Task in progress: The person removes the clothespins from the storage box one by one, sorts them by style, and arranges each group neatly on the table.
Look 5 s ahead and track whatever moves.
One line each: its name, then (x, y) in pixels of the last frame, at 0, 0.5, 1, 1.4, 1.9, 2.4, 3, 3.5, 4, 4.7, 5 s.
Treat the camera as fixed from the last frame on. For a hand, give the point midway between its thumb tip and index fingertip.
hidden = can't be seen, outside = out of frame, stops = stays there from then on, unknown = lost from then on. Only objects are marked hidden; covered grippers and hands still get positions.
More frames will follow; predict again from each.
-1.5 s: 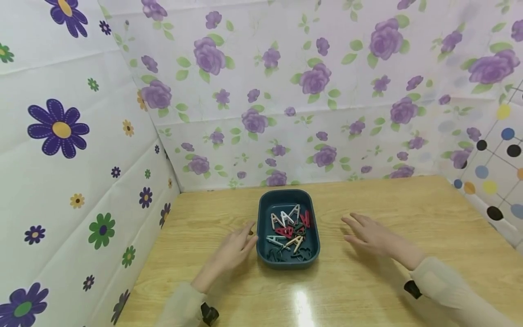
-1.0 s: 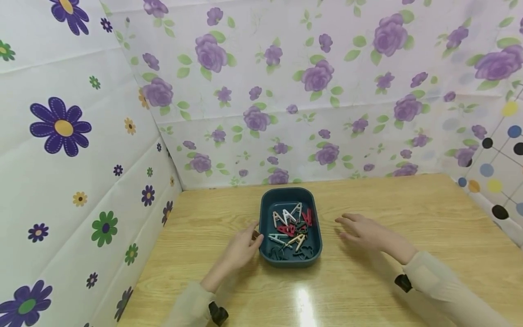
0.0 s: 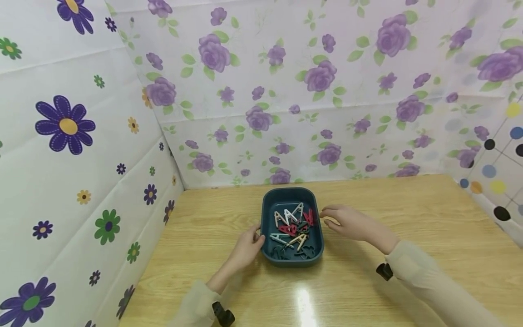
dark green plant clip: (303, 226) (303, 226) (303, 226) (303, 226) (300, 227) (296, 225) (300, 212) (309, 203) (326, 198) (342, 208) (345, 209)
right hand: (317, 218) (307, 217) (297, 220) (295, 223) (295, 224) (296, 221) (299, 209) (309, 203) (325, 201) (341, 215) (341, 214)

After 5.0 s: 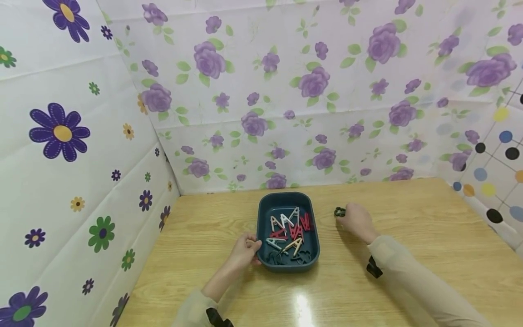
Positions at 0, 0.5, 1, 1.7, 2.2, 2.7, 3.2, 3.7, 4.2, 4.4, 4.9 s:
dark green plant clip: (275, 258) (275, 258) (275, 258) (275, 258) (275, 258) (275, 258) (275, 258) (277, 255) (278, 249) (279, 242) (283, 231)
right hand: (337, 218) (334, 219) (340, 211) (318, 203) (298, 215) (286, 243) (279, 255) (279, 254) (280, 245) (281, 239) (285, 231)

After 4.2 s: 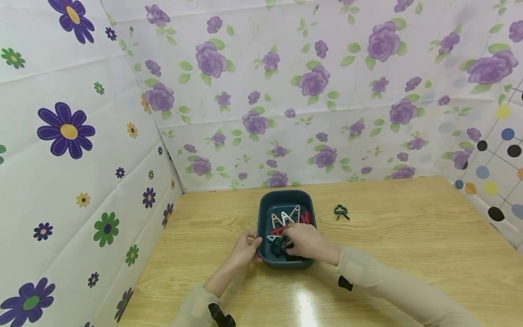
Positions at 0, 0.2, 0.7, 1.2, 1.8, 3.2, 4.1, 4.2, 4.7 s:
dark green plant clip: (279, 246) (280, 239) (283, 229) (293, 220) (307, 213) (346, 204) (359, 210) stops
right hand: (280, 242) (282, 236) (286, 228) (294, 221) (307, 216) (344, 207) (354, 213) (354, 216) (355, 218)

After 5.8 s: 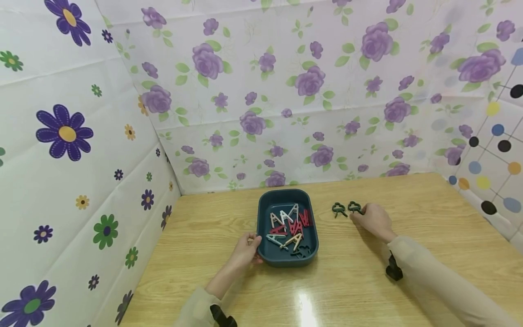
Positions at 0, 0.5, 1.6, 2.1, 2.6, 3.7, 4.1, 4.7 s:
dark green plant clip: (302, 251) (302, 251) (302, 251) (302, 251) (302, 251) (297, 247) (295, 243) (292, 236)
right hand: (353, 216) (348, 208) (315, 212) (301, 216) (291, 232) (294, 247) (296, 241) (292, 232)

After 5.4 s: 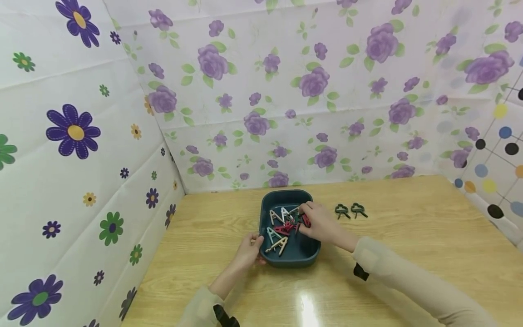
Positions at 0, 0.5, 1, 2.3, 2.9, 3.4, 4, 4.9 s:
dark green plant clip: (295, 221) (307, 211) (322, 207) (348, 204) (362, 200) (371, 203) (372, 205) (372, 208)
right hand: (295, 218) (308, 212) (323, 211) (348, 209) (361, 208) (367, 211) stops

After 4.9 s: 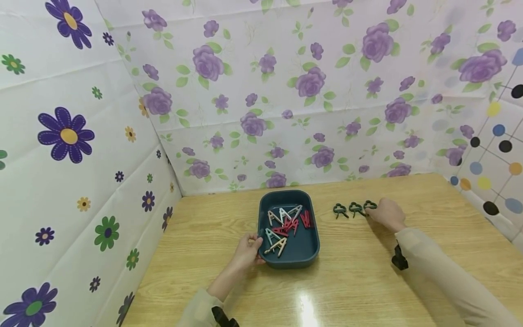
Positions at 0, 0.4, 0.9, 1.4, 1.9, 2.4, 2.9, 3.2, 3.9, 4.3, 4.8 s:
right hand: (366, 212) (368, 209) (356, 201) (339, 200) (326, 200) (314, 200) (298, 206) (291, 213) (281, 229) (282, 233) (281, 238)

